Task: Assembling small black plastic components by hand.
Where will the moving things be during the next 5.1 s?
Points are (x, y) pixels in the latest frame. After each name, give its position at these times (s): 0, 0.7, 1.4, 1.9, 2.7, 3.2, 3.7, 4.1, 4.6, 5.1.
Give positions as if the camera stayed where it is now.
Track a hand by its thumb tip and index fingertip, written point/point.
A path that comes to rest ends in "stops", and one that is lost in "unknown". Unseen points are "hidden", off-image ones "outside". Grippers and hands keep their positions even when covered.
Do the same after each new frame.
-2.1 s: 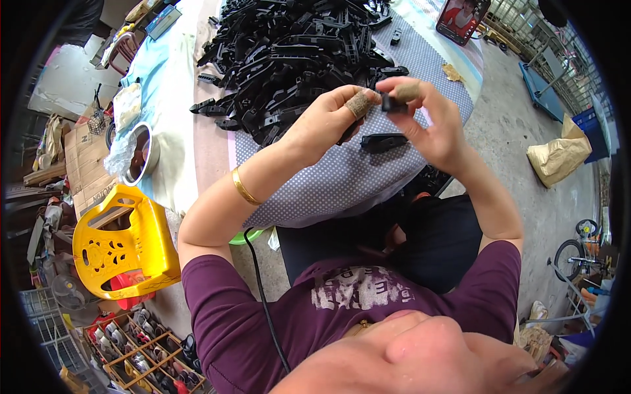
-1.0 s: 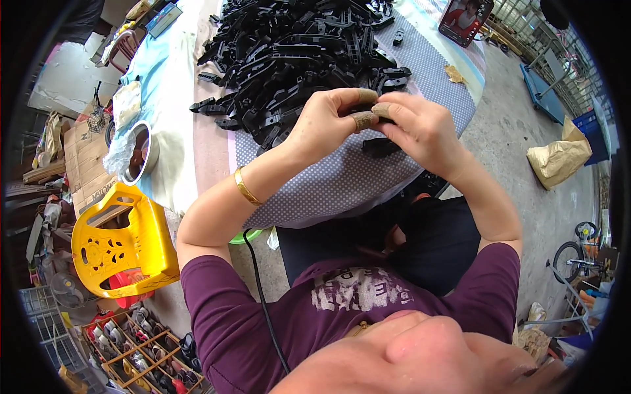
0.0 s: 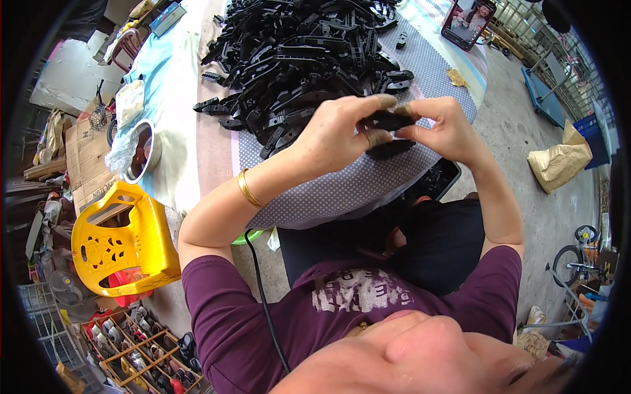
black plastic clip body: (386, 120) (396, 153) stops
black plastic clip body: hidden hidden (296, 45) (349, 86) (376, 100) (382, 129) (385, 147) stops
small black plastic lever: hidden (403, 93) (386, 82) (378, 87) hidden hidden hidden hidden hidden hidden
black plastic clip body: hidden hidden hidden hidden hidden hidden hidden (359, 85) (361, 93) (383, 103)
small black plastic lever: hidden hidden hidden hidden hidden hidden (404, 87) (382, 99) (380, 91) hidden
left hand: (383, 137)/(392, 103) (292, 67)/(305, 48) (303, 54)/(279, 27) (361, 104)/(350, 55) (364, 109)/(369, 72) (378, 134)/(382, 112) (374, 119)/(381, 102) (366, 107)/(370, 80) (376, 103)/(375, 79) (380, 114)/(386, 84)
right hand: (402, 133)/(398, 112) (406, 99)/(409, 86) (385, 94)/(386, 75) (379, 102)/(379, 81) (387, 119)/(383, 90) (405, 97)/(399, 87) (405, 92)/(404, 79) (388, 93)/(387, 86) (383, 96)/(388, 87) (389, 126)/(390, 103)

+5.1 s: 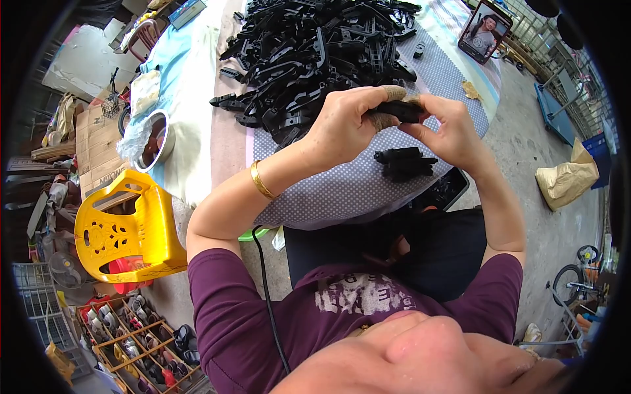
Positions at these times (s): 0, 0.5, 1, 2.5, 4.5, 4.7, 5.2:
black plastic clip body: (398, 111) (387, 140) stops
black plastic clip body: hidden hidden (316, 31) (373, 83) hidden hidden hidden
small black plastic lever: hidden hidden hidden hidden (416, 56) (392, 84) (396, 93)
left hand: (395, 122)/(402, 93) (379, 89)/(370, 63) (313, 41)/(305, 20) (373, 87)/(373, 78) (379, 93)/(387, 89) (379, 96)/(379, 86) (379, 95)/(381, 81)
right hand: (402, 134)/(405, 112) (421, 80)/(418, 68) (421, 85)/(415, 64) (392, 95)/(397, 88) (425, 60)/(416, 51) (414, 87)/(402, 69) (399, 101)/(388, 75)

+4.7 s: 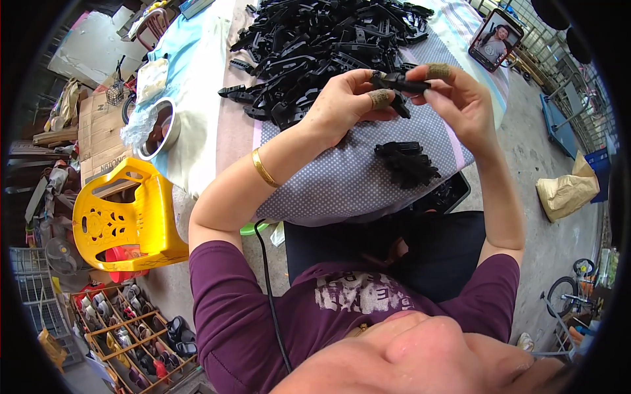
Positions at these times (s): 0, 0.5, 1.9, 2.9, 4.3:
black plastic clip body: (392, 98) (388, 93) (387, 191) hidden hidden
left hand: (391, 96)/(392, 87) (391, 96)/(394, 82) (363, 200)/(388, 189) (355, 103)/(379, 85) (377, 86)/(382, 83)
right hand: (427, 90)/(417, 72) (411, 103)/(402, 76) (375, 115)/(370, 72) (416, 68)/(416, 60) (395, 98)/(391, 77)

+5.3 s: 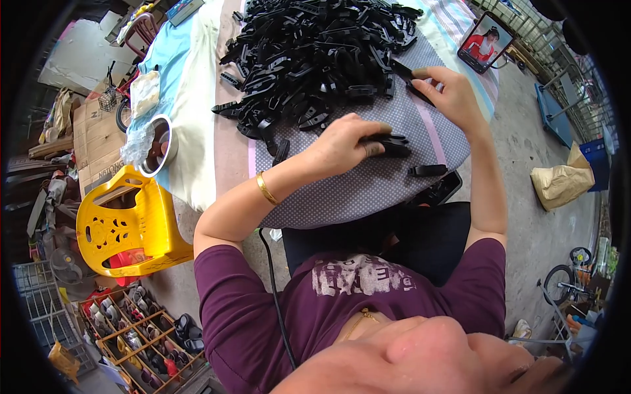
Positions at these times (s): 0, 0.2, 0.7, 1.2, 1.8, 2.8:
black plastic clip: (392, 151) (392, 151) (392, 151) (392, 151) (392, 151) (411, 180)
black plastic clip body: (385, 140) (388, 153) (387, 132) (387, 132) (387, 132) (414, 159)
black plastic clip body: hidden hidden (366, 81) (345, 71) (361, 85) hidden
small black plastic lever: (420, 94) (421, 95) (399, 91) (373, 84) (377, 88) hidden
left hand: (380, 149)/(386, 126) (379, 143)/(383, 122) (354, 87)/(355, 76) (349, 88)/(344, 70) (369, 96)/(366, 75) (397, 174)/(404, 148)
right hand: (413, 91)/(412, 80) (420, 104)/(421, 90) (404, 103)/(403, 89) (378, 94)/(374, 80) (378, 93)/(375, 79) (399, 178)/(408, 135)

